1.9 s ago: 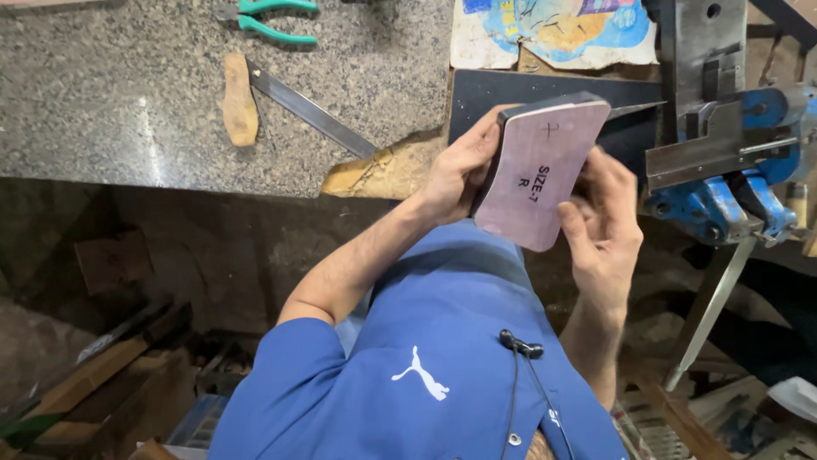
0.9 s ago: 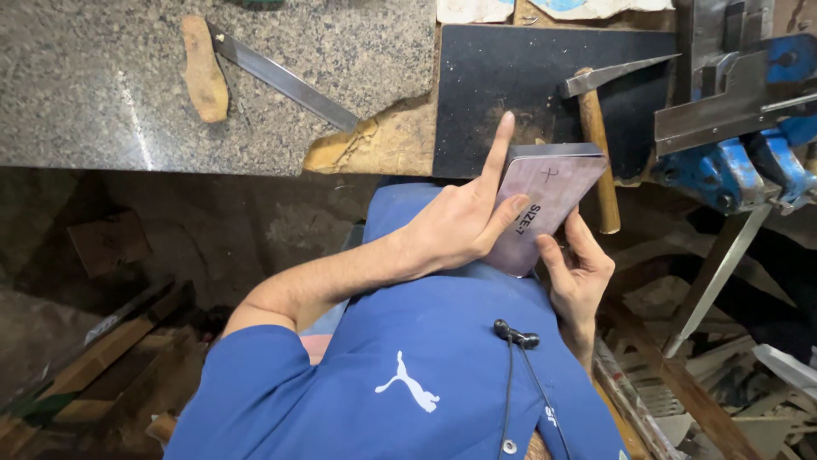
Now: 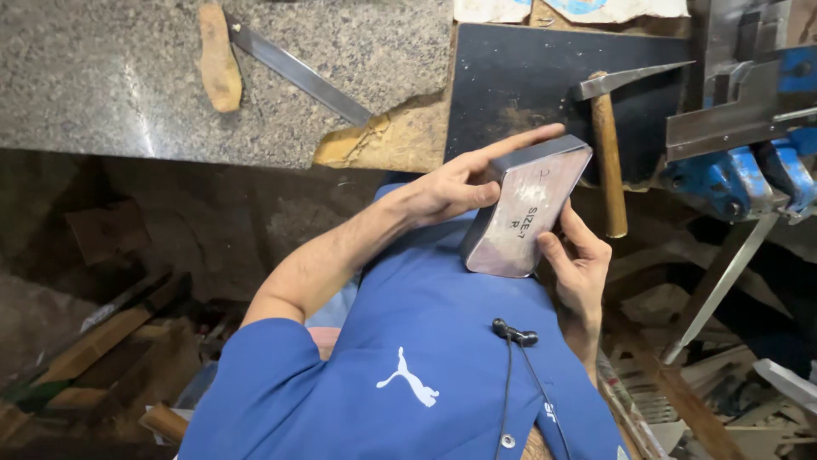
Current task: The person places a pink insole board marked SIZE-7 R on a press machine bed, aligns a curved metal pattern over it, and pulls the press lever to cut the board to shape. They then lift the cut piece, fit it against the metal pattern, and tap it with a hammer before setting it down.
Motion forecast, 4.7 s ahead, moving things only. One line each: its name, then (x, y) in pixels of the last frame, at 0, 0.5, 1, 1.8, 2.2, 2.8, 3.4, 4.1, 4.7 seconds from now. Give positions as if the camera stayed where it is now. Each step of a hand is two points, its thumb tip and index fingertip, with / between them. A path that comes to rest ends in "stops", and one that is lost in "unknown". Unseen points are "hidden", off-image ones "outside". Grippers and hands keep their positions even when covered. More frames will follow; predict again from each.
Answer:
curved metal die with pink SIZE-7 R board: (526, 206) (516, 178) (426, 8) outside outside outside (441, 93) (484, 100) (477, 190)
hammer with wooden handle: (605, 129) (605, 129) (638, 142) (552, 98) (543, 39) outside (585, 176) (569, 153) (569, 153)
left hand: (497, 200)/(550, 133) (504, 224)/(539, 118) (475, 62)/outside outside outside outside (390, 110)/(498, 16) (438, 112)/(445, 39) (440, 188)/(440, 131)
right hand: (540, 235)/(555, 196) (547, 208)/(545, 181) (625, 136)/(659, 120) (539, 87)/(568, 49) (536, 45)/(551, 21) (543, 14)/(552, 0) (606, 146)/(621, 133) (444, 185)/(527, 110) (506, 213)/(526, 173)

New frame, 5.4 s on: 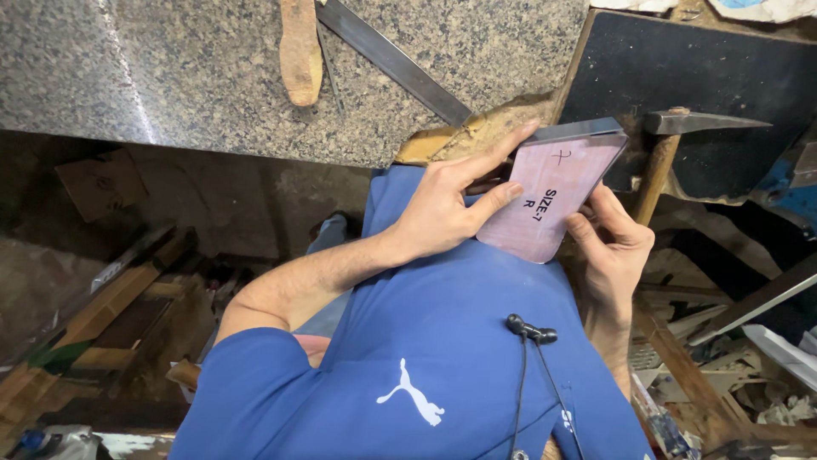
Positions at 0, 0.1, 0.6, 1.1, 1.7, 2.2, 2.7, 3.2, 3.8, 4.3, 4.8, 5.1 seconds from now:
curved metal die with pink SIZE-7 R board: (549, 189) (550, 189) (554, 162) (574, 78) (569, 112) (560, 127) (594, 92) (639, 131) (632, 142) (635, 169) (641, 167) (654, 154)
left hand: (518, 192)/(533, 122) (518, 191)/(532, 124) (515, 160)/(517, 99) (512, 125)/(523, 81) (506, 147)/(566, 69) (494, 154)/(546, 97) (522, 146)/(527, 109) (521, 132)/(562, 145) (505, 138)/(556, 147) (503, 161)/(559, 165) (510, 172)/(557, 160) (521, 206)/(559, 158)
right hand: (567, 215)/(585, 177) (567, 214)/(587, 175) (576, 183)/(599, 145) (609, 57)/(613, 26) (561, 156)/(610, 93) (558, 173)/(609, 96) (630, 180)/(728, 149) (591, 208)/(757, 154) (572, 221)/(762, 196) (600, 257)/(814, 227) (585, 232)/outside (609, 171)/(783, 149)

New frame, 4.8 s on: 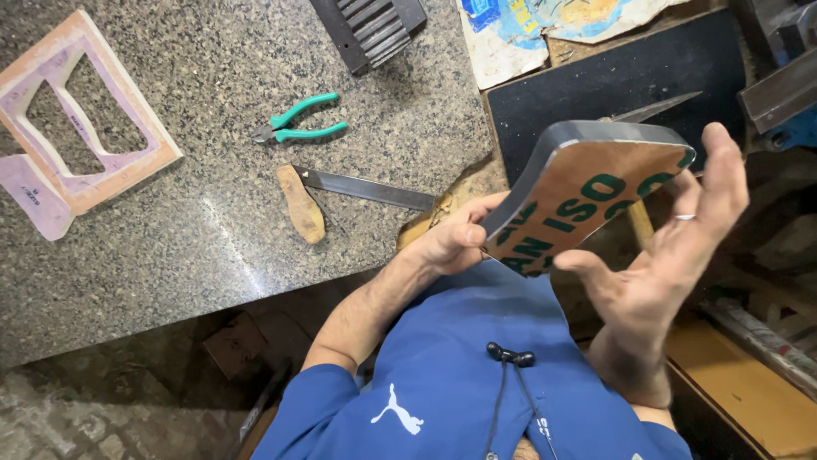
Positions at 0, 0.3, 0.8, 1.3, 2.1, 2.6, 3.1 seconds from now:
curved metal die with pink SIZE-7 R board: (581, 192) (585, 178) (544, 180) (427, 99) (462, 110) (478, 109) (506, 122)
hammer with wooden handle: (637, 212) (637, 212) (637, 212) (638, 162) (552, 98) (557, 102) (626, 120)
left hand: (481, 237)/(535, 205) (506, 259)/(526, 207) (510, 243)/(534, 156) (443, 139)/(418, 112) (482, 156)/(447, 130) (497, 159)/(463, 136) (506, 164)/(490, 147)
right hand: (551, 264)/(720, 172) (541, 210)/(680, 133) (503, 228)/(622, 127) (620, 178)/(664, 150) (556, 151)/(544, 79) (558, 149)/(533, 83) (601, 162)/(619, 114)

